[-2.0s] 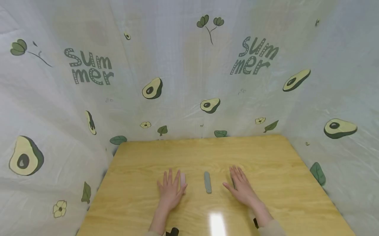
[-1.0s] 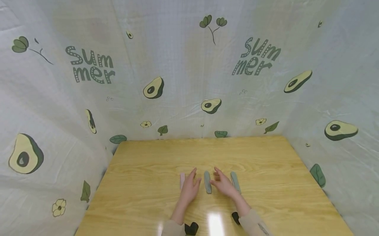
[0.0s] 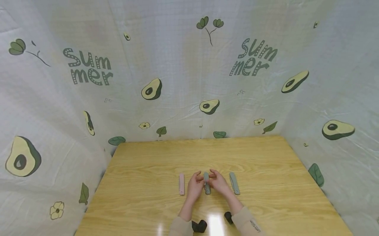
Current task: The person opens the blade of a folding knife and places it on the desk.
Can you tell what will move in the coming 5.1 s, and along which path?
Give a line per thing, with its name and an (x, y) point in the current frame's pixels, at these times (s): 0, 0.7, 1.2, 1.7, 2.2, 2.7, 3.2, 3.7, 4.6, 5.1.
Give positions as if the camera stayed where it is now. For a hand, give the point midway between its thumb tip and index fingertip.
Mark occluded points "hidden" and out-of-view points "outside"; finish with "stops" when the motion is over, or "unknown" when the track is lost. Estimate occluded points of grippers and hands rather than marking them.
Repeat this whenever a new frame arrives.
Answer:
gray-green folding knife: (207, 183) (207, 183) (208, 183) (208, 182) (209, 181) (211, 179) (211, 177) (212, 172) (211, 168) (211, 168)
left hand: (204, 179) (206, 180) (206, 179) (205, 178) (206, 176) (202, 172) (197, 170) (192, 168) stops
right hand: (210, 178) (210, 179) (208, 176) (209, 176) (210, 175) (214, 172) (220, 170) (223, 168) stops

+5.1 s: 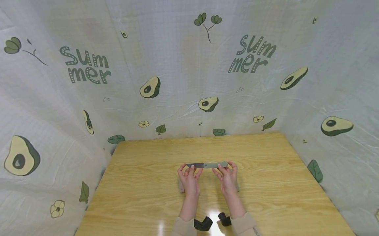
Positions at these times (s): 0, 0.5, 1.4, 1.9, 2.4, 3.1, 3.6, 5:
left hand: (189, 166) (188, 167) (190, 170) (190, 172) (192, 172) (192, 172) (189, 171) (174, 181)
right hand: (225, 165) (224, 165) (224, 169) (224, 171) (223, 171) (224, 171) (217, 173) (184, 182)

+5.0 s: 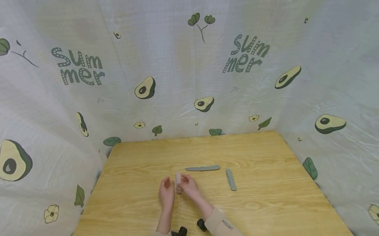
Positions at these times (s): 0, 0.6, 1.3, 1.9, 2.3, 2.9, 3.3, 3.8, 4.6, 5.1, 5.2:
pink folding knife: (178, 183) (179, 183) (181, 181) (183, 179) (185, 179) (189, 180) (190, 179) (190, 179) (194, 178) (198, 176) (198, 176)
left hand: (171, 182) (174, 182) (176, 182) (179, 178) (181, 175) (186, 174) (186, 174) (187, 173) (184, 171) (182, 171) (181, 171)
right hand: (180, 182) (181, 182) (183, 180) (185, 176) (186, 173) (188, 172) (189, 172) (190, 172) (197, 169) (205, 168) (206, 168)

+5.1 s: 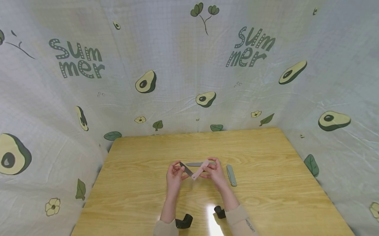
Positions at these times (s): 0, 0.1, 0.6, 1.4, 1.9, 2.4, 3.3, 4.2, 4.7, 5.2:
pink folding knife: (198, 172) (198, 172) (200, 167) (200, 164) (200, 165) (204, 166) (205, 170) stops
left hand: (182, 167) (182, 166) (179, 167) (179, 168) (180, 169) (183, 170) (187, 174) stops
right hand: (206, 165) (207, 164) (211, 163) (214, 164) (216, 164) (220, 166) (222, 171) (222, 174) (223, 173) (225, 172)

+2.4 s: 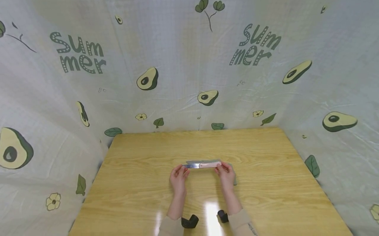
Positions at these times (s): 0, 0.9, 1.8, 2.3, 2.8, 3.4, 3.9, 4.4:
pink folding knife: (205, 165) (206, 169) (209, 172) stops
left hand: (183, 168) (187, 173) (189, 174) (189, 174) (188, 174) (208, 173) (225, 174) (233, 174)
right hand: (221, 165) (223, 170) (223, 173) (224, 172) (225, 171) (237, 170) (241, 171) (240, 171)

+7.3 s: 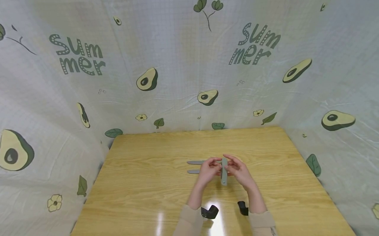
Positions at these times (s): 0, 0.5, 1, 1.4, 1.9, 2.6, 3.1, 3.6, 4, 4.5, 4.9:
gray-green folding knife: (224, 171) (220, 171) (217, 172) (217, 171) (219, 168) (219, 161) (215, 159) (215, 159) (213, 161) (209, 171) (209, 179)
left hand: (224, 165) (219, 164) (215, 163) (212, 162) (204, 158) (197, 156) (192, 158) (192, 159) (191, 162) (188, 174) (188, 180)
right hand: (226, 163) (223, 163) (221, 164) (222, 163) (227, 159) (234, 157) (234, 160) (233, 160) (232, 162) (228, 172) (227, 180)

